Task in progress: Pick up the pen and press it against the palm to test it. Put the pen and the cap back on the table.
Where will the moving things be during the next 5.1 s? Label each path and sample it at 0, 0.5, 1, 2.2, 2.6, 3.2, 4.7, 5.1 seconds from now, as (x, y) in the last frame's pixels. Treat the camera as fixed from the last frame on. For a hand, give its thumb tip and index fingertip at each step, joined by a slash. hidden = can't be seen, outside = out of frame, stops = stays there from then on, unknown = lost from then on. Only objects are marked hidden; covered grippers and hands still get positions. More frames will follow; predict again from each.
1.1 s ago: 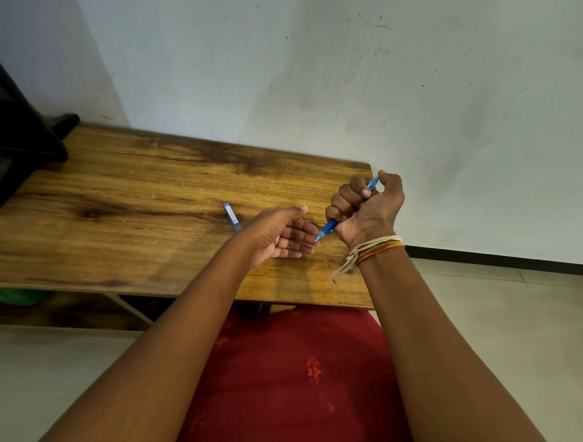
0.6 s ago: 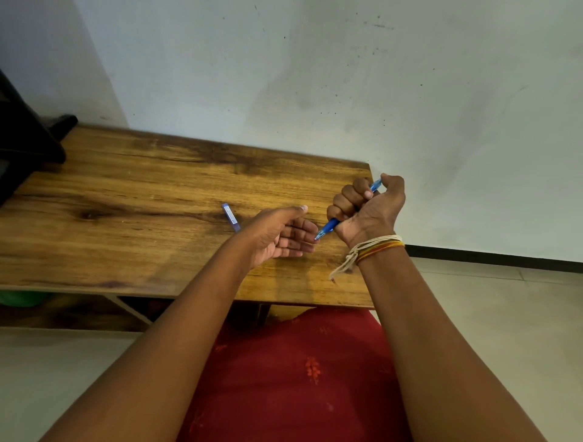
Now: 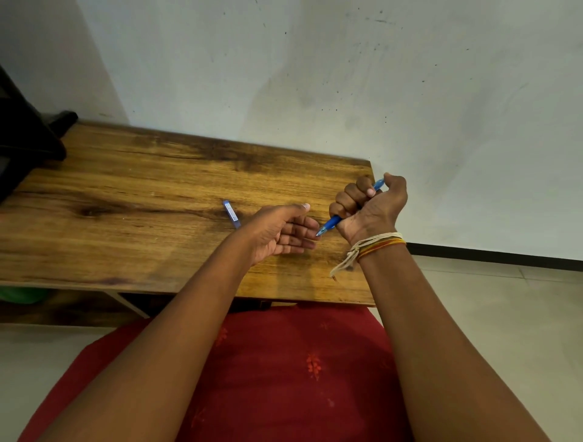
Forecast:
blue pen: (351, 208) (352, 208) (353, 208) (364, 210) (370, 210) (346, 196) (293, 203) (293, 203)
small translucent tube with white label: (232, 214) (232, 214) (232, 214) (232, 214) (232, 214) (232, 214) (262, 203) (270, 193)
left hand: (310, 207)/(317, 227) (308, 208)/(316, 223) (312, 213)/(318, 227) (313, 206)/(325, 223) (314, 205)/(329, 220) (304, 205)/(309, 202) (264, 205)/(260, 213) (281, 196)/(283, 200)
right hand: (382, 175)/(370, 195) (384, 177)/(371, 197) (383, 173)/(369, 195) (400, 187)/(385, 203) (405, 189)/(390, 202) (362, 186)/(355, 183) (337, 207)/(335, 213) (330, 221)/(339, 218)

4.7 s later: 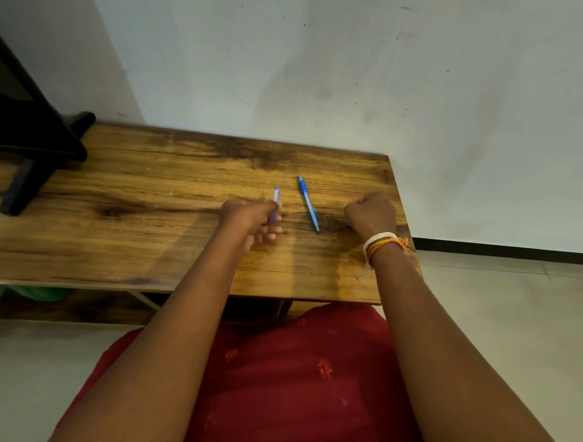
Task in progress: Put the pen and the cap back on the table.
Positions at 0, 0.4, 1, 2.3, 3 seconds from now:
small translucent tube with white label: (276, 203) (286, 192) (277, 190) (270, 200) (280, 205)
left hand: (280, 205)/(275, 213) (296, 196)/(299, 200) (289, 187)/(294, 189) (268, 202)/(269, 202) (281, 203)/(273, 210)
right hand: (353, 206)/(352, 212) (346, 220)/(355, 217) (306, 195)/(306, 190) (312, 203)/(318, 209) (301, 210)/(313, 215)

